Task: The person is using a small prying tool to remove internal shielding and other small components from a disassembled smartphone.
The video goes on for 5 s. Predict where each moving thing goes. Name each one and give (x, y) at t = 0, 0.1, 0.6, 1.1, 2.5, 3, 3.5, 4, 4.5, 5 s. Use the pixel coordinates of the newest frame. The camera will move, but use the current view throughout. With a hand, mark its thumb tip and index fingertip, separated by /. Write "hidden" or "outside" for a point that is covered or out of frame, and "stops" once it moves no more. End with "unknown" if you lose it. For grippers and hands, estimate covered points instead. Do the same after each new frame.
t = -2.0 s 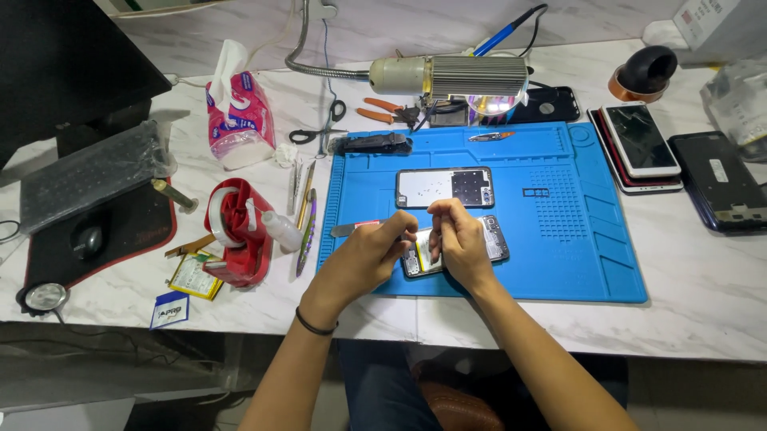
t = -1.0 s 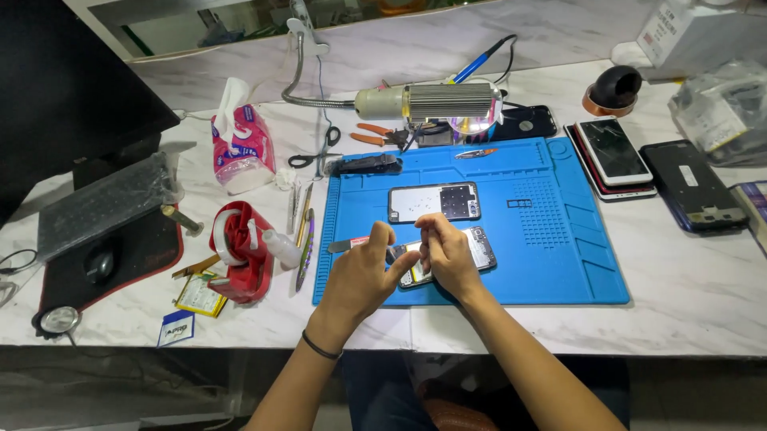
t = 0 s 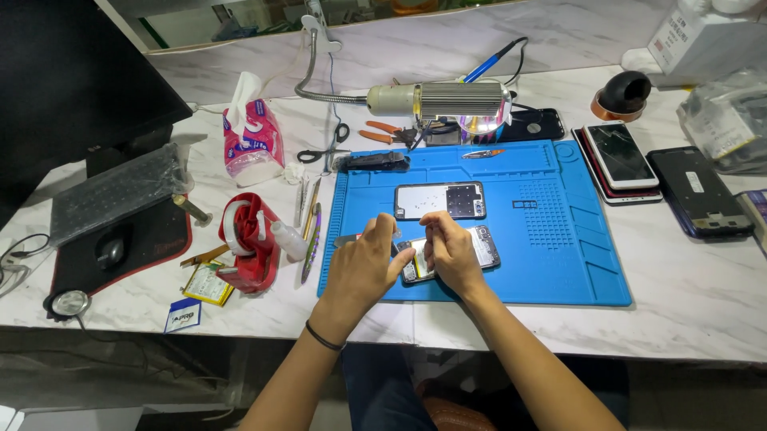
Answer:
small precision screwdriver: (393, 244) (393, 245) (390, 243) (380, 235) (338, 225) (349, 232) (371, 239) (377, 240) (384, 238) (388, 237)
left hand: (415, 253)/(392, 236) (417, 257)/(395, 238) (406, 255)/(397, 230) (389, 236)/(389, 207) (342, 218)/(320, 202) (361, 228)/(341, 214) (386, 237)/(375, 220) (393, 240)/(383, 223) (384, 248)/(397, 223) (404, 245)/(394, 233)
right hand: (437, 228)/(419, 227) (437, 227)/(419, 227) (436, 229)/(418, 227) (434, 228)/(417, 227) (430, 192)/(440, 198) (436, 201)/(419, 206) (439, 215)/(421, 215) (439, 215)/(422, 216) (437, 217)/(420, 218) (434, 220)/(416, 219)

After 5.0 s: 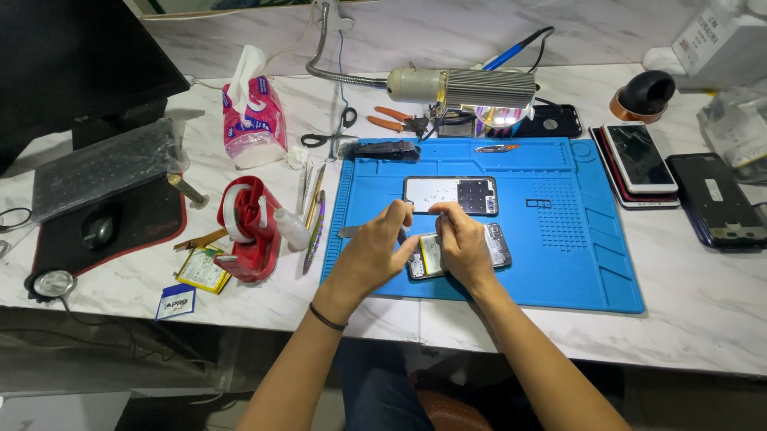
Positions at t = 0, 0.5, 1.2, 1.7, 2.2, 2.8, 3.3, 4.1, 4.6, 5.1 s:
small precision screwdriver: (401, 233) (408, 233) (403, 232) (400, 232) (391, 225) (357, 204) (350, 209) (393, 253) stops
left hand: (418, 242)/(408, 229) (440, 237)/(411, 226) (425, 244)/(405, 222) (419, 245)/(407, 215) (399, 225)/(396, 207) (354, 199)/(339, 190) (355, 205)/(340, 193) (413, 252)/(407, 237) (409, 252)/(409, 239) (412, 254)/(412, 243)
right hand: (448, 217)/(429, 215) (446, 218)/(428, 214) (446, 218)/(427, 214) (446, 218)/(428, 214) (440, 217)/(426, 211) (421, 227)/(422, 233) (438, 190)/(440, 197) (448, 214)/(428, 211) stops

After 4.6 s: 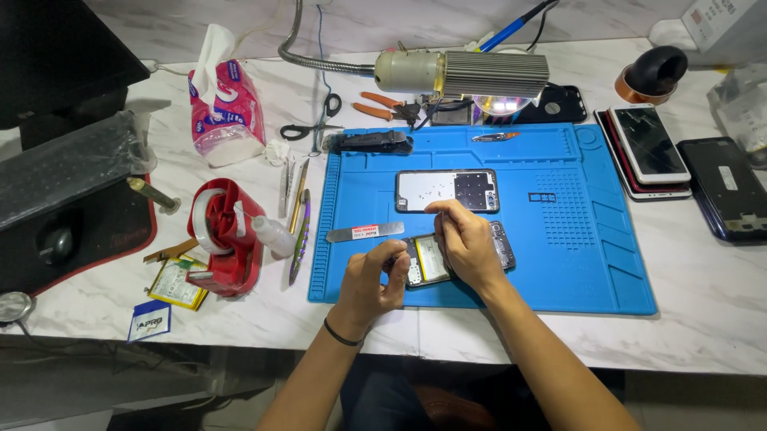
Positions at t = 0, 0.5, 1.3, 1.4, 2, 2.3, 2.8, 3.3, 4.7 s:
small precision screwdriver: (389, 262) (391, 266) (394, 269) (392, 269) (400, 273) (415, 271) (403, 265) (404, 278) (396, 268)
left hand: (405, 259)/(404, 245) (409, 262)/(408, 251) (413, 265)/(412, 255) (409, 262)/(408, 252) (421, 268)/(422, 259) (412, 278)/(440, 262) (424, 274)/(416, 260) (407, 289)/(413, 280) (429, 275)/(394, 257)

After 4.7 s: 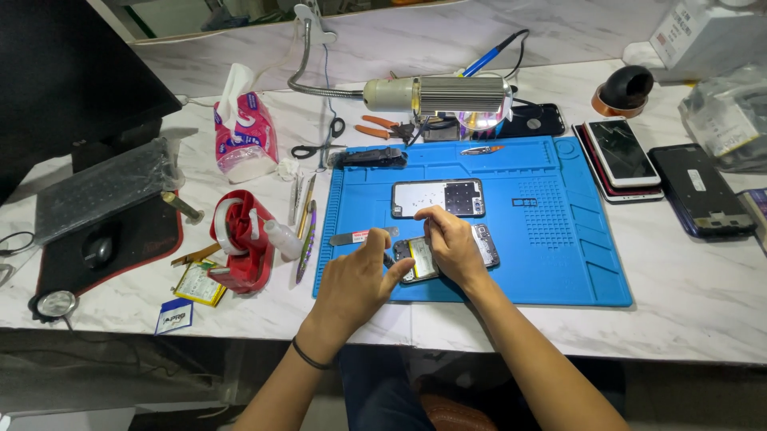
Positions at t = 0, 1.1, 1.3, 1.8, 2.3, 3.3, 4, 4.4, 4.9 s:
small precision screwdriver: (387, 259) (371, 263) (357, 258) (350, 234) (336, 232) (379, 242) (444, 217) (456, 216) (459, 214)
left hand: (415, 264)/(386, 250) (381, 269)/(374, 256) (363, 258)/(349, 246) (354, 232)/(336, 223) (340, 226)/(322, 220) (385, 241)/(363, 225) (462, 216)/(449, 196) (472, 216)/(467, 201) (473, 214)/(469, 200)
right hand: (435, 223)/(414, 221) (434, 222)/(414, 220) (431, 221)/(412, 218) (407, 236)/(406, 238) (419, 199)/(418, 195) (507, 218)/(492, 209) (497, 231)/(486, 223) stops

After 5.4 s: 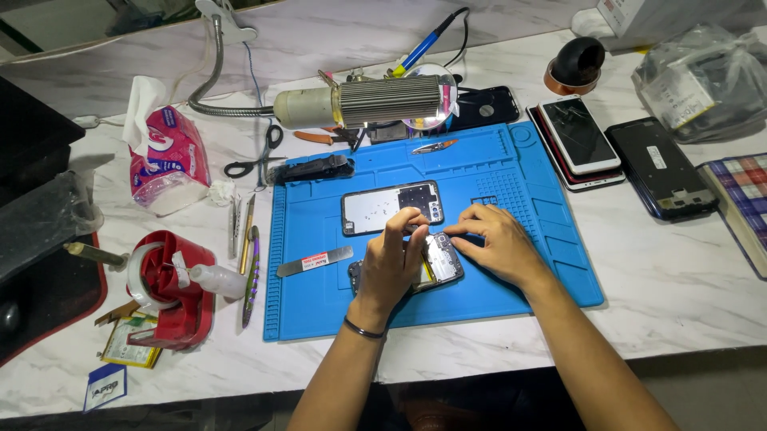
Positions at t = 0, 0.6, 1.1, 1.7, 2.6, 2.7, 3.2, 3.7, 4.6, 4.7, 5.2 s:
small precision screwdriver: (413, 230) (436, 232) (438, 218) (416, 212) (420, 214) (418, 211) (417, 209) (416, 210) (401, 205) (399, 203) (392, 200)
left hand: (426, 231)/(419, 216) (435, 233)/(456, 212) (438, 227)/(454, 200) (434, 213)/(421, 196) (434, 219)/(434, 193) (426, 211)/(424, 189) (429, 210)/(426, 186) (429, 209)/(426, 188) (420, 203)/(413, 181) (416, 200)/(409, 179) (410, 199)/(404, 177)

